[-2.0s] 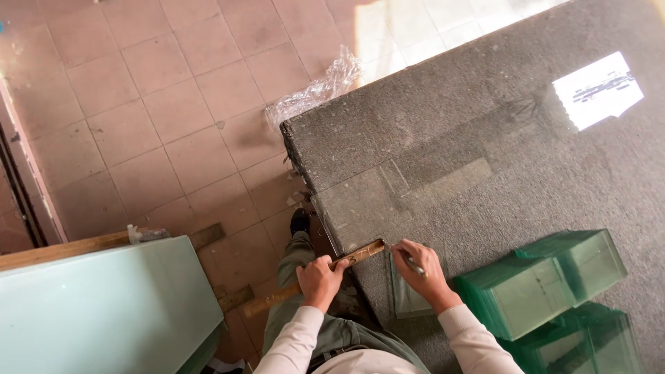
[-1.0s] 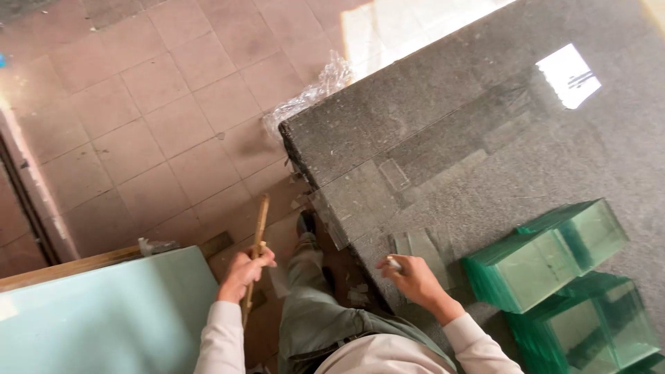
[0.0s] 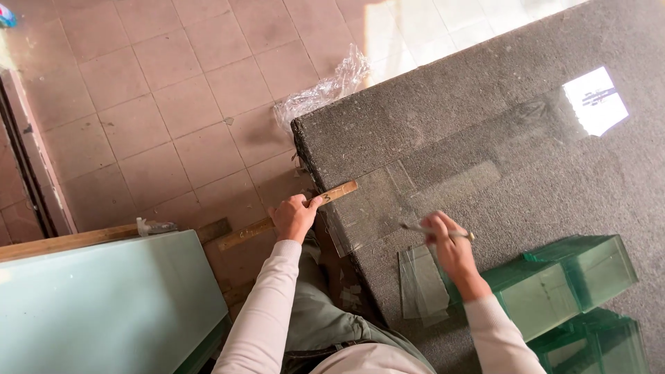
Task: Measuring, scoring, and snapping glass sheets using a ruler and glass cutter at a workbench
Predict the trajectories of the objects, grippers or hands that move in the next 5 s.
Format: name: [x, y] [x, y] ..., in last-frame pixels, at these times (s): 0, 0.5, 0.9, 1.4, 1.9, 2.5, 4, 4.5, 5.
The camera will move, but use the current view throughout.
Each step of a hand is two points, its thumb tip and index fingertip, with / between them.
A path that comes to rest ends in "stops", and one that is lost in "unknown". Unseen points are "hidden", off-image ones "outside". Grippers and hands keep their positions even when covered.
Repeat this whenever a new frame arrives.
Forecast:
wooden ruler with stop block: [289, 215] [287, 214] [289, 217] [320, 282] [324, 217] [283, 295] hidden hidden [92, 318]
pen-style metal glass cutter: [439, 232] [375, 188] [374, 196] [411, 264] [439, 303] [366, 304] [458, 210] [631, 142] outside
long clear glass strip: [473, 161] [473, 161] [473, 161] [473, 161] [473, 161] [473, 161] [426, 172] [396, 82] [486, 110]
left hand: [320, 197]/[309, 209] [319, 196]/[307, 207] [320, 200]/[308, 211] [358, 269]/[337, 277] [336, 227]/[334, 229] [305, 290]/[302, 294] unknown
right hand: [434, 217]/[421, 229] [362, 183]/[363, 185] [364, 189]/[366, 192] [397, 256]/[399, 257] [437, 305]/[422, 305] [357, 315]/[364, 317] [458, 209]/[441, 177] [595, 144]/[580, 158] outside

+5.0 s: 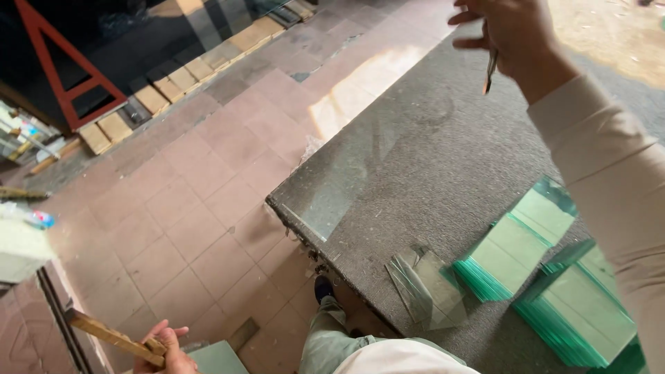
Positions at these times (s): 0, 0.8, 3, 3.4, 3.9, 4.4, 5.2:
wooden ruler with stop block: [140, 351] [228, 311] [303, 250] [273, 274] [281, 259] [280, 256] [303, 283]
pen-style metal glass cutter: [492, 64] [492, 128] [415, 224] [348, 177] [344, 190] [335, 205] [365, 238]
long clear glass strip: [390, 130] [392, 176] [396, 172] stops
left hand: [162, 325]/[165, 323] [237, 295]/[237, 291] [313, 250]/[309, 254] [287, 252]/[284, 261] [298, 236]/[294, 248] [298, 234]/[294, 248] [325, 258]/[318, 275]
right hand: outside [474, 115]/[472, 126] [415, 215]/[404, 224] [336, 179]/[337, 181] [333, 191]/[333, 194] [321, 206]/[323, 206] [351, 236]/[352, 239]

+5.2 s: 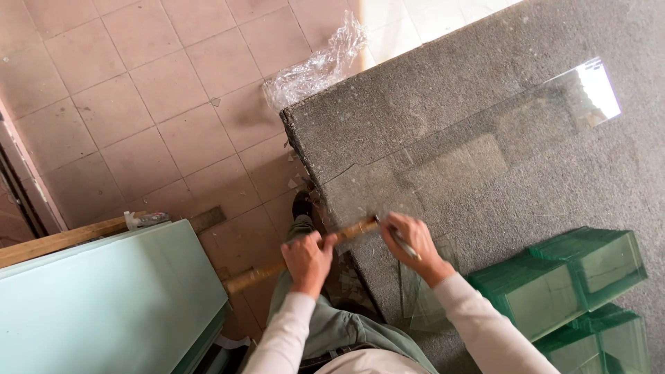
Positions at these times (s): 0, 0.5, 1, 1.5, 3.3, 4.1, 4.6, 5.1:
wooden ruler with stop block: [302, 255] [297, 223] [313, 208] [257, 270] [414, 209] [401, 214] stops
pen-style metal glass cutter: [401, 242] [437, 294] [456, 326] [427, 300] [469, 278] outside outside outside
small clear glass rectangle: hidden hidden hidden [289, 255] hidden outside outside outside
left hand: [338, 236]/[322, 249] [328, 245]/[314, 239] [341, 231]/[336, 230] [280, 267]/[279, 273] [433, 246]/[434, 239] outside/[231, 361] outside/[163, 373] outside/[177, 371]
right hand: [384, 230]/[385, 236] [436, 293]/[429, 294] [461, 338]/[442, 331] [424, 308]/[409, 309] [439, 295]/[442, 296] outside outside outside

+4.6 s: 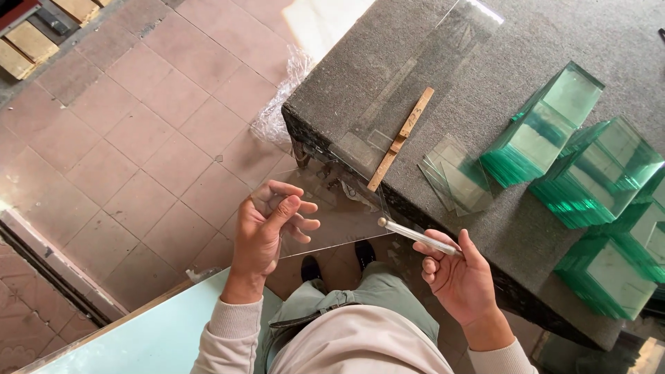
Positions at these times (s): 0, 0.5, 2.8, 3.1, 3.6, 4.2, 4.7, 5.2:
pen-style metal glass cutter: [431, 242] [432, 235] hidden [511, 244] stops
red-handled pliers: hidden hidden [321, 195] [363, 262] [396, 245] [377, 258] [374, 264] [373, 263]
small clear glass rectangle: [319, 206] [326, 202] hidden [263, 277] [288, 212] [291, 221] [292, 223] [297, 224]
right hand: [463, 232]/[429, 234] [466, 229]/[432, 228] [328, 198]/[327, 193] [361, 237]/[349, 243] [381, 262]/[391, 262] [391, 274]/[371, 246] [392, 279]/[389, 275] [393, 279]/[385, 276]

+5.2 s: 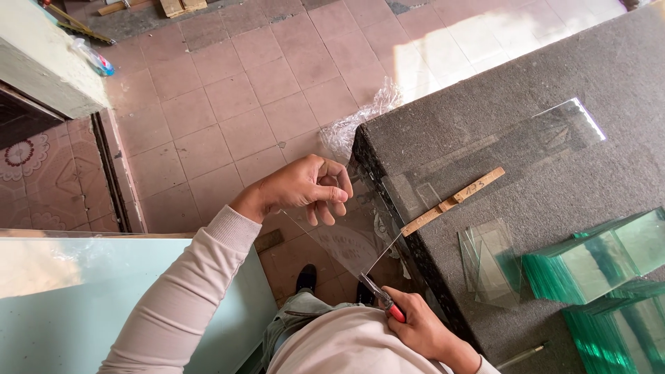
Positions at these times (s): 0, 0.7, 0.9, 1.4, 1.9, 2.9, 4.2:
red-handled pliers: [383, 297] [382, 288] [378, 294] [373, 300] [372, 298] [460, 240] [467, 219]
small clear glass rectangle: [341, 229] [332, 225] [335, 230] [330, 238] [328, 236] [366, 233] [366, 208]
left hand: [347, 198]/[344, 199] [338, 198]/[334, 199] [340, 203]/[337, 204] [335, 210]/[333, 212] [329, 207]/[328, 209] [360, 289]/[366, 282] [343, 246]/[327, 190]
right hand: [395, 321]/[389, 314] [396, 313]/[377, 280] [390, 315]/[372, 288] [385, 319]/[386, 314] [383, 313]/[385, 313] [448, 248]/[437, 253] [423, 212]/[444, 218]

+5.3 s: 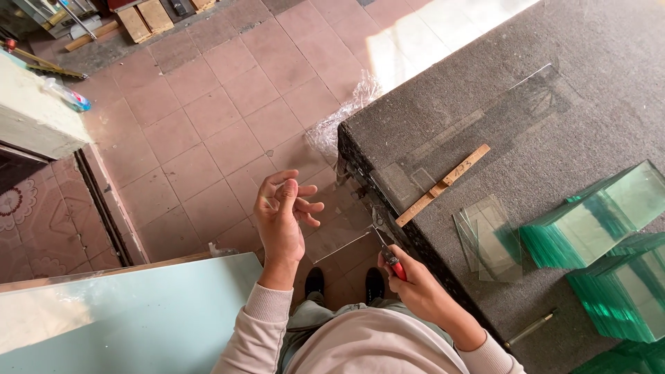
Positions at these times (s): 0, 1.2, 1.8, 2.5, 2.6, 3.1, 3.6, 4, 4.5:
red-handled pliers: [390, 256] [377, 258] [371, 259] [369, 265] [370, 266] [372, 266] [368, 266] [370, 269] [378, 264]
small clear glass rectangle: [332, 220] [317, 222] [322, 224] [322, 225] [320, 226] [323, 223] [325, 222] [324, 224] [322, 228]
left hand: [291, 181]/[296, 176] [283, 191]/[288, 187] [291, 188]/[296, 185] [289, 194]/[294, 191] [287, 197]/[291, 195] [292, 190]/[296, 186] [295, 188]/[300, 184] [298, 190]/[303, 186] [295, 194]/[299, 191]
right hand: [396, 285]/[381, 270] [385, 286]/[368, 264] [378, 289]/[372, 279] [372, 283]/[374, 284] [372, 281]/[376, 282] [379, 293]/[366, 278] [374, 293]/[364, 283] [370, 286]/[374, 290] [381, 290]/[377, 285]

